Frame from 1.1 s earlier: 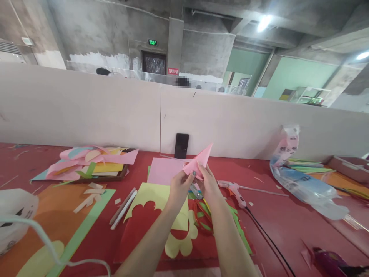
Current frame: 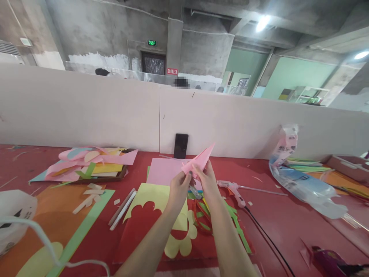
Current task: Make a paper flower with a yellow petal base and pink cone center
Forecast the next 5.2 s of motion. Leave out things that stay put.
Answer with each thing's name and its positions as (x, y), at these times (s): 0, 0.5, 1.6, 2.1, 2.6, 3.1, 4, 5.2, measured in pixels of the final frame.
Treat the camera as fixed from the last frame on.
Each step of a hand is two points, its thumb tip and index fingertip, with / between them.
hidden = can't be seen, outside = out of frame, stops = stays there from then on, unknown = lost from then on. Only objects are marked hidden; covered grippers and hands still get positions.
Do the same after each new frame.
right hand: (195, 164)/(198, 158) (194, 165)/(200, 160) (196, 166)/(196, 161) (194, 167)/(194, 161) (195, 165)/(195, 157) (193, 165)/(194, 161) (198, 163)/(195, 167) (195, 166)/(195, 162)

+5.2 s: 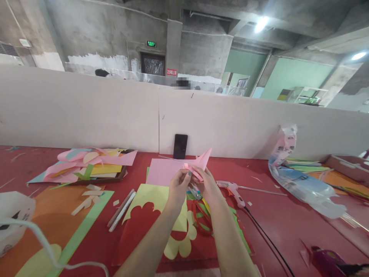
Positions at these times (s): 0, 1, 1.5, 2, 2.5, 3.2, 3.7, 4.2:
pink paper cone: (198, 163) (199, 163) (198, 164) (195, 165) (190, 170) (179, 194) (176, 215) (177, 214)
left hand: (192, 172)/(192, 175) (191, 171)/(192, 179) (189, 171)/(191, 180) (181, 168)/(188, 176) (179, 167)/(180, 172) (175, 189)/(175, 191) (174, 201)/(172, 209) (172, 201)/(170, 212)
right hand: (194, 166)/(194, 163) (193, 168)/(193, 165) (193, 168)/(193, 163) (195, 164)/(195, 159) (206, 164)/(193, 156) (188, 187)/(184, 189) (186, 202)/(182, 203) (199, 213)/(192, 202)

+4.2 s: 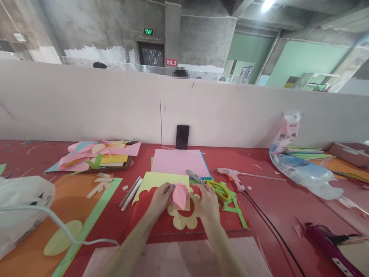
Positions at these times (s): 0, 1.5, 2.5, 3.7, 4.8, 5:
pink paper cone: (180, 196) (179, 193) (175, 191) (182, 200) stops
right hand: (201, 196)/(195, 186) (186, 184)/(183, 189) (183, 188)/(180, 185) (187, 185)/(184, 189) stops

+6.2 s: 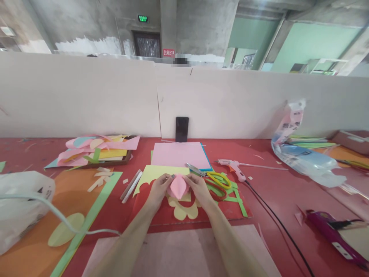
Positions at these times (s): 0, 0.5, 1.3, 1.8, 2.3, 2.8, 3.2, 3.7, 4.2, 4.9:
pink paper cone: (179, 187) (178, 195) (177, 187) (179, 189) (179, 193) (179, 185) (180, 189) (179, 185) (179, 187) (182, 191)
left hand: (175, 176)/(173, 183) (176, 178)/(174, 185) (173, 176)/(171, 183) (175, 176)/(172, 184) (177, 177)/(174, 185) (172, 175)/(174, 178) (176, 179)/(178, 174) (173, 176)/(176, 172) (175, 176)/(173, 183) (177, 179)/(172, 188)

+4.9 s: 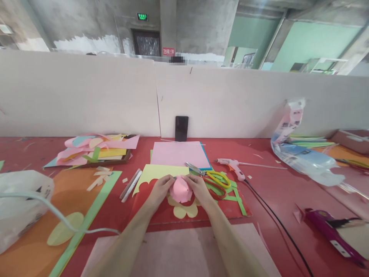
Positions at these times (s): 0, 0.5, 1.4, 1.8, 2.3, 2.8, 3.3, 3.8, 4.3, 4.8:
pink paper cone: (182, 190) (180, 185) (179, 182) (180, 182) (180, 181) (179, 191) (179, 182) (180, 179) (181, 178) (181, 175)
left hand: (177, 178)/(172, 187) (174, 176)/(171, 184) (173, 175)/(170, 183) (172, 175)/(170, 184) (172, 175)/(170, 182) (174, 176)/(170, 184) (173, 175)/(172, 183) (173, 174)/(172, 181) (173, 175)/(173, 180) (174, 174)/(175, 177)
right hand: (184, 177)/(182, 183) (185, 175)/(183, 180) (187, 174)/(187, 181) (188, 173)/(188, 181) (188, 173)/(186, 179) (183, 177)/(180, 181) (186, 174)/(183, 180) (187, 174)/(186, 179) (189, 172)/(188, 181) (189, 172)/(189, 179)

